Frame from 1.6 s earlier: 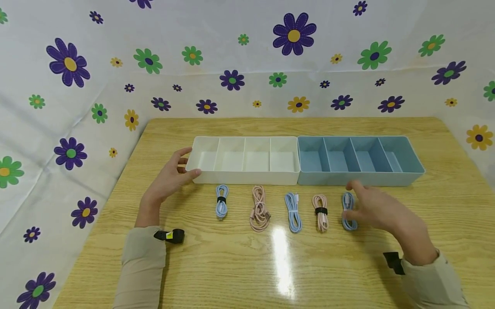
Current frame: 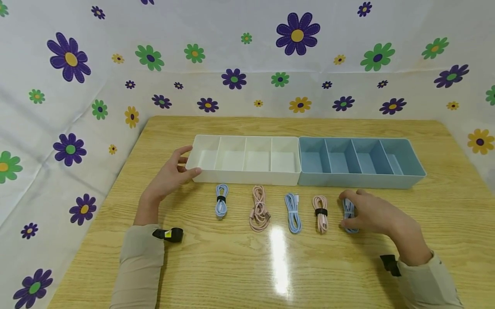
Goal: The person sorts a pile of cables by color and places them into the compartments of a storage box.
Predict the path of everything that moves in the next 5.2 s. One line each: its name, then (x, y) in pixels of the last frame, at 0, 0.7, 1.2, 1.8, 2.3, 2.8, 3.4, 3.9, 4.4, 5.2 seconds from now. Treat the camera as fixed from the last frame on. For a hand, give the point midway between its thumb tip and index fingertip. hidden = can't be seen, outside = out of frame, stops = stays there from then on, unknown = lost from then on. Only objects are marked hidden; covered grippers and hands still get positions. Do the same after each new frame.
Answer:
coiled light blue cable: (350, 215) (351, 212) (351, 211) (354, 213) (350, 204) (347, 189) (343, 188) (345, 183) (342, 182) (321, 177)
right hand: (325, 210) (329, 208) (329, 204) (332, 204) (327, 190) (327, 183) (328, 180) (331, 177) (328, 177) (307, 173)

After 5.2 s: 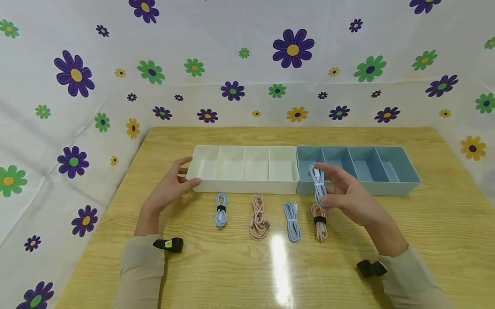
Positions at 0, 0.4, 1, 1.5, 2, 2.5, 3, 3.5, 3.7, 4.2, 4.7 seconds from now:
coiled light blue cable: (319, 185) (309, 176) (294, 160) (289, 158) (284, 160) (281, 163) (276, 167) stops
right hand: (305, 181) (296, 171) (283, 155) (279, 153) (275, 155) (272, 147) (266, 150) (270, 149) (267, 150) (263, 151) (263, 153)

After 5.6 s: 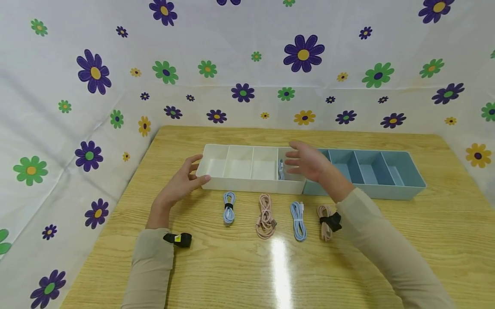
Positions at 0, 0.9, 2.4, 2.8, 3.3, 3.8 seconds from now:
right hand: (281, 143) (302, 143) (307, 162) (305, 168) (300, 177) (293, 184)

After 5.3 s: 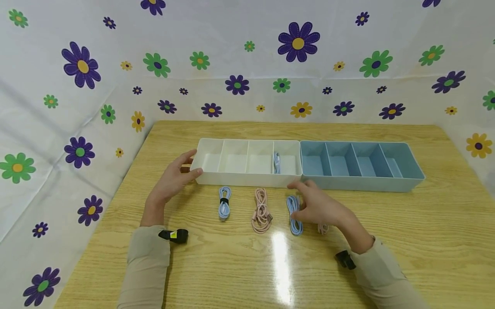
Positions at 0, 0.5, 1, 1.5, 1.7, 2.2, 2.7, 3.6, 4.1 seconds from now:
right hand: (279, 198) (278, 204) (278, 207) (276, 208) (275, 209) (277, 209) (276, 211) (274, 205) (274, 201)

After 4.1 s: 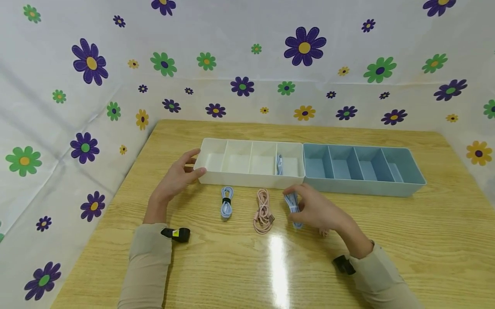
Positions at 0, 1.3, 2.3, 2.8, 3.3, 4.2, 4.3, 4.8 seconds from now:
coiled light blue cable: (294, 209) (290, 192) (291, 180) (284, 165) (277, 158) (277, 157) stops
right hand: (277, 202) (279, 187) (283, 168) (276, 156) (270, 149) stops

